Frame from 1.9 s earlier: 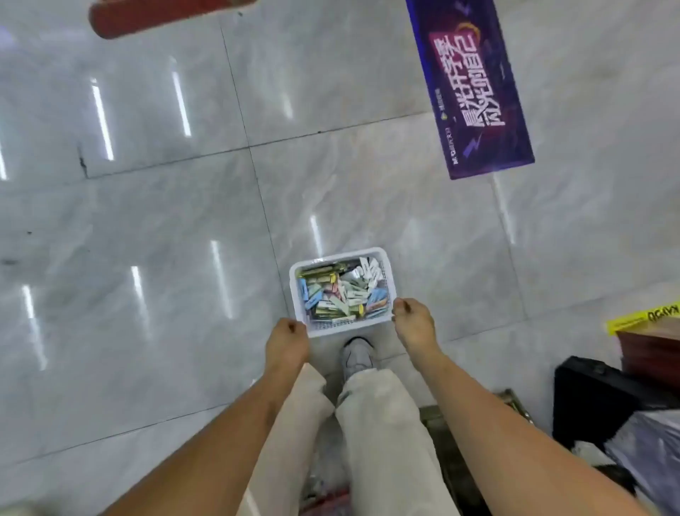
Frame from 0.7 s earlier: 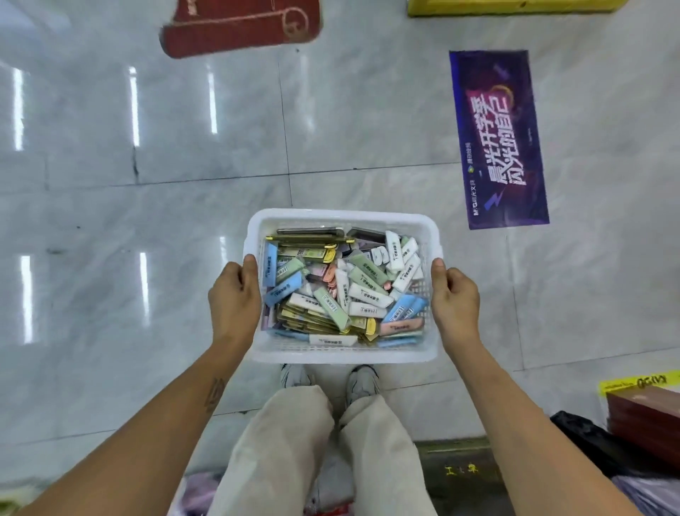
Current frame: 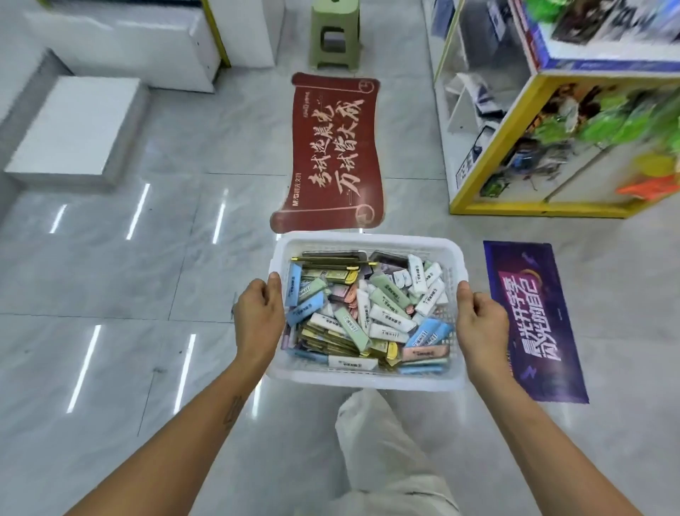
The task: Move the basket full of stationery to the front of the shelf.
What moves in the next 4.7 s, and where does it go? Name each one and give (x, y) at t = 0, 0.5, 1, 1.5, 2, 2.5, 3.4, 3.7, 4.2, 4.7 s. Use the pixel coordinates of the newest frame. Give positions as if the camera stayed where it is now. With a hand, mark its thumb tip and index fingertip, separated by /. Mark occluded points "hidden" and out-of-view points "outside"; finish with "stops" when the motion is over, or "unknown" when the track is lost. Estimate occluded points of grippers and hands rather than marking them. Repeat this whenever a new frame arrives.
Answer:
white plastic basket: (368, 311) (350, 86) outside outside outside outside outside outside outside (412, 8)
left hand: (274, 267)/(275, 296) (272, 52)/(274, 85) outside outside outside outside outside outside outside outside
right hand: (463, 276)/(462, 310) (428, 53)/(426, 82) outside outside outside outside outside outside outside (426, 17)/(417, 21)

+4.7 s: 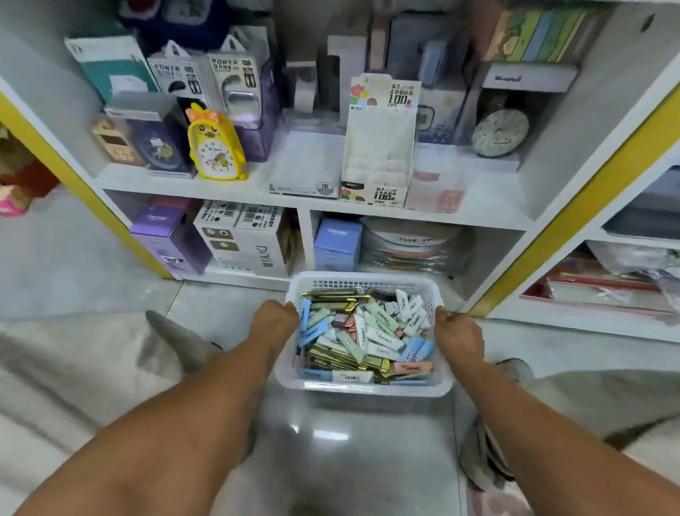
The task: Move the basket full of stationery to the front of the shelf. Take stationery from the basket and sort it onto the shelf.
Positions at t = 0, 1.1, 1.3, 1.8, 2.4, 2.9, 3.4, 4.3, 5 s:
white plastic basket: (364, 334) (347, 330) stops
bunch of assorted pencil lead cases: hidden hidden hidden (340, 331) (340, 297) (347, 190) (329, 143) (310, 136) (328, 144)
pink-capped pencil lead case: hidden hidden hidden hidden (357, 302) (382, 184) (405, 100) (365, 126) (359, 128)
white-capped pencil lead case: hidden hidden hidden hidden hidden hidden (345, 118) (325, 112) (350, 123)
blue eraser: hidden hidden hidden hidden (325, 319) (335, 208) (323, 162) (307, 156) (323, 164)
left hand: (290, 303)/(285, 314) (327, 355)/(327, 326) (323, 353)/(330, 329) (323, 340)/(330, 324) (348, 310)/(356, 301) (375, 176)/(381, 180) (343, 134)/(340, 133) (326, 126)/(322, 127) (349, 139)/(349, 133)
right hand: (443, 307)/(441, 334) (384, 350)/(379, 334) (380, 350)/(373, 336) (384, 348)/(377, 337) (358, 289)/(365, 289) (390, 159)/(392, 158) (416, 62)/(417, 65) (373, 108)/(367, 100) (344, 112)/(355, 115)

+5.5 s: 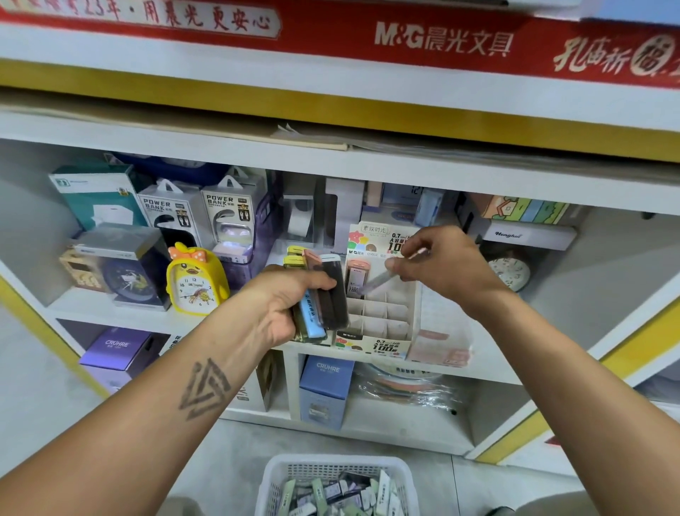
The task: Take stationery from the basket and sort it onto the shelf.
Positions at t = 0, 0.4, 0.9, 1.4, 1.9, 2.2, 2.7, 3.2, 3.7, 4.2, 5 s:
bunch of assorted pencil lead cases: (314, 295) (319, 295) (323, 297) (327, 300) (323, 297) (324, 298) (330, 302) (327, 303) (325, 304) (329, 303) (310, 303)
white-capped pencil lead case: (334, 291) (339, 292) (341, 295) (347, 299) (407, 290) (388, 270) (377, 284) (374, 284) hidden hidden hidden
white-capped pencil lead case: hidden hidden hidden hidden (342, 291) (344, 292) (349, 295) (389, 287) (392, 270) (377, 287) (377, 287)
pink-capped pencil lead case: hidden hidden hidden hidden hidden hidden hidden (339, 306) (339, 298) (352, 290) (369, 268)
blue eraser: (310, 315) (316, 316) (318, 319) (321, 323) (317, 319) (320, 319) (322, 323) (323, 321) (328, 317) (330, 318) (315, 310)
left hand: (337, 289)/(333, 279) (341, 289)/(339, 281) (344, 292)/(341, 284) (351, 297)/(350, 290) (343, 296)/(342, 288) (345, 296)/(343, 288) (349, 301)/(351, 291) (351, 302)/(354, 296) (361, 270)/(353, 281) (358, 267)/(366, 284) (346, 259)/(329, 285)
right hand: (396, 264)/(403, 259) (397, 256)/(399, 247) (394, 255)/(396, 250) (354, 260)/(358, 259) (407, 255)/(406, 252) (401, 256)/(400, 250) (387, 257)/(384, 258) (388, 256)/(395, 247) (408, 249)/(403, 253) (366, 259)/(366, 261) (382, 257)/(381, 253)

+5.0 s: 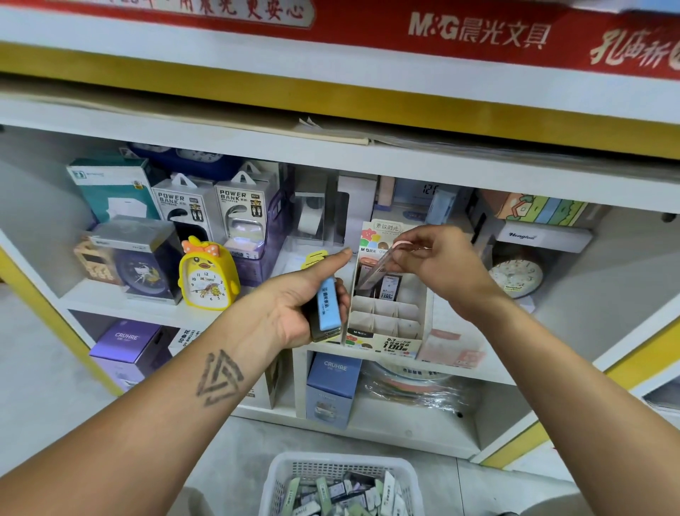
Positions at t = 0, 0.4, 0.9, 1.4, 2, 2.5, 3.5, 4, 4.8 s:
bunch of assorted pencil lead cases: (323, 298) (327, 302) (333, 295) (305, 287) (208, 295) (224, 296) (355, 303) (333, 292) (353, 315)
pink-capped pencil lead case: (380, 266) (372, 274) hidden hidden (367, 273) stops
blue eraser: (328, 305) (323, 308) (346, 309) (359, 285) (265, 295) hidden hidden hidden (276, 304)
yellow-capped pencil lead case: hidden hidden hidden hidden hidden hidden (389, 290) (431, 258) (413, 285)
left hand: (360, 255)/(342, 281) (367, 276)/(350, 284) (358, 270)/(360, 272) (317, 260)/(318, 269) (218, 262)/(226, 270) (247, 271)/(251, 278) (384, 291)/(390, 294) (360, 278)/(355, 276) (382, 303)/(384, 300)
right hand: (394, 255)/(394, 251) (375, 256)/(378, 251) (346, 282)/(358, 277) (362, 273)/(351, 261) (286, 287)/(282, 280) (274, 295)/(258, 289) (421, 275)/(387, 261) (423, 264)/(428, 222) (425, 260)/(424, 263)

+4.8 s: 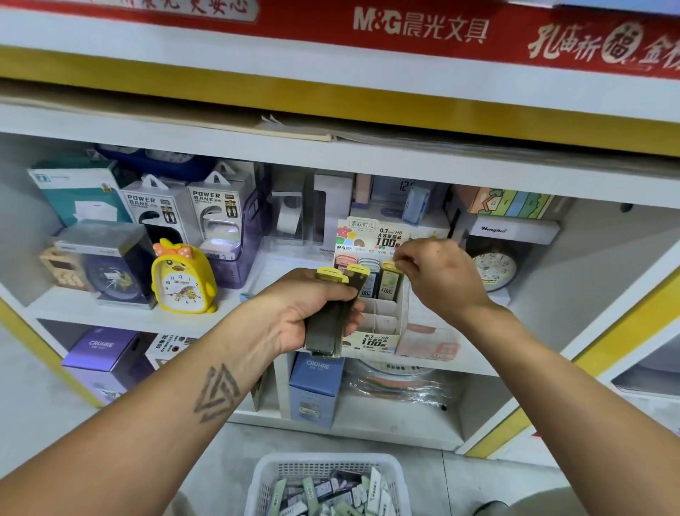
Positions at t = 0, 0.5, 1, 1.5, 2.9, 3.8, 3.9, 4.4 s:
bunch of assorted pencil lead cases: (328, 313) (316, 312) (324, 313) (339, 323) hidden hidden hidden hidden
yellow-capped pencil lead case: (350, 295) (362, 302) (395, 268) (389, 280) hidden hidden hidden hidden
yellow-capped pencil lead case: hidden hidden hidden (351, 323) (395, 272) hidden hidden hidden
yellow-capped pencil lead case: hidden hidden hidden (328, 322) (348, 312) (397, 270) (396, 274) (389, 281)
left hand: (357, 299)/(359, 297) (344, 296)/(349, 298) (342, 295)/(342, 294) (356, 308)/(362, 293) (355, 298)/(350, 281) (356, 324)/(358, 304) (353, 334)/(356, 314) (344, 340)/(352, 332)
right hand: (400, 256)/(399, 259) (391, 282)/(378, 270) (404, 250)/(402, 238) (394, 257)/(387, 254) (402, 248)/(404, 240) (401, 255)/(400, 247) (401, 257)/(401, 251) (399, 265)/(394, 266)

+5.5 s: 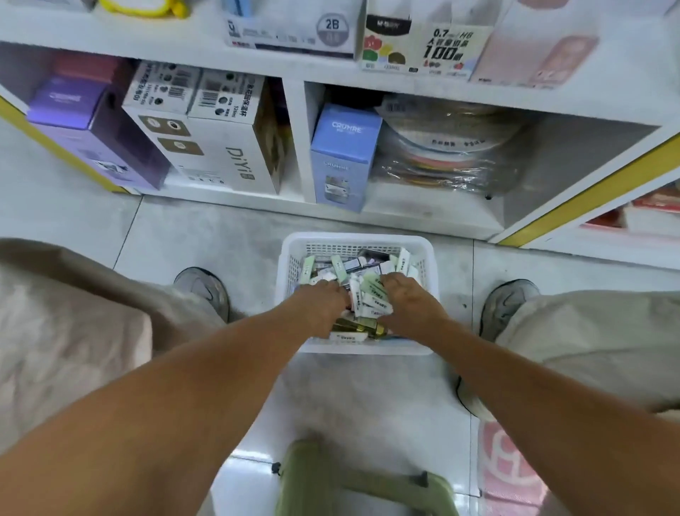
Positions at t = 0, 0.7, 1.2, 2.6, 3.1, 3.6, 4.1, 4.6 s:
bunch of mostly yellow-capped lead cases: (358, 325) (358, 325) (361, 317) (362, 111) outside outside outside outside
pink-capped pencil lead case: hidden hidden hidden (463, 129) outside outside outside hidden
left hand: (319, 329)/(337, 296) (335, 328)/(350, 295) (334, 326)/(345, 309) (364, 174)/(380, 151) outside outside outside outside
right hand: (378, 320)/(384, 279) (389, 310)/(386, 285) (399, 301)/(394, 279) (475, 145)/(475, 124) outside outside outside outside

